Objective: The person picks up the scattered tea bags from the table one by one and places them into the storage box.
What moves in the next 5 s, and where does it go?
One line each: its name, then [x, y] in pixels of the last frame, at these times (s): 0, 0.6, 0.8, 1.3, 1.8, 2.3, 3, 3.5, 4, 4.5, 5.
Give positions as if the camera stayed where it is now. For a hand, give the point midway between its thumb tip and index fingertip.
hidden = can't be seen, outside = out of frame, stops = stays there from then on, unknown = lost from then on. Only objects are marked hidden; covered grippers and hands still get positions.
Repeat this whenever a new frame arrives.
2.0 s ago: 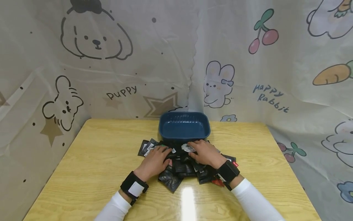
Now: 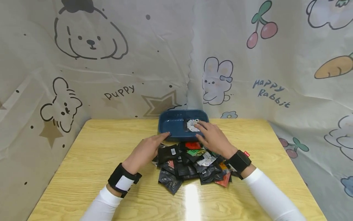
dark tea bag with green label: [167, 142] [171, 130] [172, 127] [172, 127] [172, 127] [172, 127] [172, 127] [172, 127] hidden hidden hidden
tea bag with light green floral label: [194, 153] [193, 150] [193, 149] [192, 147] [197, 119] [192, 128] stops
black tea bag with barcode: hidden hidden hidden hidden [171, 155] [169, 153] [169, 123] [175, 110] [173, 127] stops
tea bag with white patterned label: [206, 160] [206, 160] [206, 160] [206, 160] [206, 160] [206, 160] [206, 160] [203, 159] [202, 158] [205, 129] [197, 114]
black tea bag with barcode: [168, 153] [168, 153] [168, 153] [168, 153] [168, 153] [168, 153] [168, 153] [168, 153] [168, 153] [178, 154] [187, 155]
left hand: [160, 138] [174, 113] [176, 114] [171, 139] [171, 153] [165, 151] [163, 125] [168, 115] [177, 122] [186, 156] [185, 154]
right hand: [191, 130] [187, 157] [187, 156] [189, 149] [196, 116] [186, 120] [199, 160] [198, 158] [202, 157] [206, 129] [195, 116]

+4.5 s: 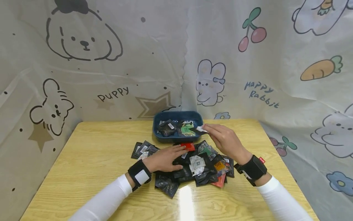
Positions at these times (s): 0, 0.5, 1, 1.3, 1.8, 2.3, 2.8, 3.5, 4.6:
tea bag with white patterned label: [200, 130] [192, 115] [189, 130] [189, 130] [189, 130] [189, 130] [189, 130] [189, 130] hidden
black tea bag with barcode: [183, 157] [182, 155] [180, 155] [175, 145] [173, 120] [171, 128] stops
tea bag with white patterned label: [197, 165] [197, 165] [197, 165] [197, 165] [197, 165] [197, 165] [195, 170] [196, 128] [186, 126]
left hand: [181, 157] [181, 155] [177, 153] [173, 145] [169, 121] [172, 126] [175, 146] [179, 173] [180, 166]
right hand: [200, 130] [189, 117] [188, 130] [191, 144] [193, 173] [192, 174] [191, 172] [197, 128] [185, 124]

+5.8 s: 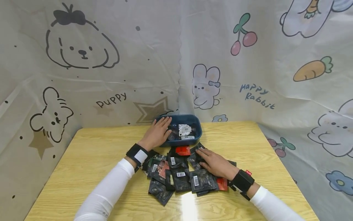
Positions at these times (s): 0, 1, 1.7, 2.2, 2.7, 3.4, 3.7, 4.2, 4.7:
grey tea bag with green label: hidden [195, 133] [187, 120] [187, 132] stops
black tea bag with barcode: [177, 161] [181, 164] [179, 161] [178, 159] [172, 129] [169, 134] stops
black tea bag with barcode: hidden hidden hidden hidden hidden [206, 153] [205, 151] [208, 145] [196, 120]
tea bag with pink label: hidden hidden hidden hidden [165, 168] [165, 168] [165, 168] [168, 166] [171, 163]
left hand: [168, 124] [179, 164] [176, 161] [174, 160] [167, 132] [171, 131] [170, 143] [169, 173] [168, 170]
right hand: [194, 155] [195, 136] [181, 121] [188, 130] [198, 149] [199, 156] [203, 156] [205, 146] [192, 123]

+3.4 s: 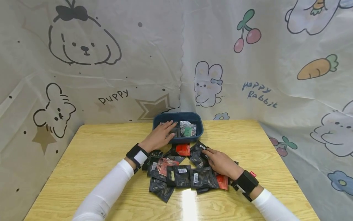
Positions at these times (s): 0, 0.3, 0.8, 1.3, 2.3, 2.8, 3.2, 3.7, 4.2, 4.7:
black tea bag with barcode: [207, 151] [206, 149] [209, 143] [197, 118] [188, 128] stops
tea bag with pink label: [167, 165] [167, 165] [169, 163] [172, 160] [167, 158] [166, 120] [165, 123] [164, 127] stops
black tea bag with barcode: [203, 178] [203, 178] [203, 178] [203, 178] [203, 178] [203, 178] [200, 176] [197, 173] [207, 148] [194, 120]
left hand: [172, 129] [171, 141] [170, 170] [169, 168] [163, 156] [164, 123] [169, 120] [178, 144] [184, 176] [183, 172]
right hand: [200, 154] [204, 153] [206, 144] [194, 120] [185, 137] [192, 177] [193, 176] [194, 172] [203, 147] [190, 121]

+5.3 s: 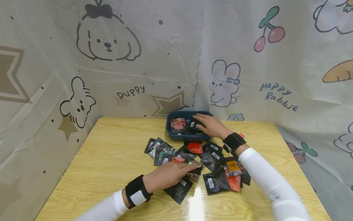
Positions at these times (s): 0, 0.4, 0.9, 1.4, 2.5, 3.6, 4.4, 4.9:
black tea bag with barcode: [195, 169] [182, 140] [186, 117] [180, 126] [180, 126] [180, 126] hidden hidden
black tea bag with barcode: [212, 160] [212, 160] [212, 160] [212, 160] [211, 153] [197, 126] stops
red tea bag: [178, 160] [178, 160] [178, 160] [178, 160] [181, 170] [182, 154] [187, 119] [184, 126]
left hand: [187, 168] [177, 141] [180, 118] [183, 119] [180, 168] [175, 153] [179, 120] [186, 121]
right hand: [191, 121] [203, 137] [202, 162] [202, 160] [209, 144] [196, 133] [202, 152] [205, 149]

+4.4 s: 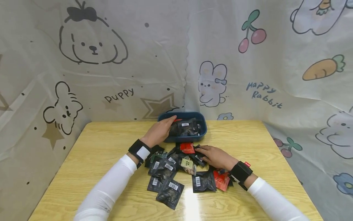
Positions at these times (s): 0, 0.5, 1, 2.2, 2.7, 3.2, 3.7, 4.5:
red tea bag: [176, 120] [169, 126] stops
black tea bag with barcode: [200, 152] [200, 151] [209, 130] [193, 126] stops
tea bag with pale yellow label: [188, 165] [188, 165] [188, 165] [187, 160] [178, 126] [180, 120] [177, 127] [177, 127]
black tea bag with barcode: hidden [201, 158] [201, 158] [201, 158] [201, 158] [199, 154] [199, 153] [198, 124]
left hand: [170, 122] [176, 122] [185, 157] [180, 160] [170, 128] [172, 121] [175, 132] [165, 171]
right hand: [194, 152] [197, 149] [205, 132] [191, 124] [195, 152] [193, 157] [198, 152] [197, 125]

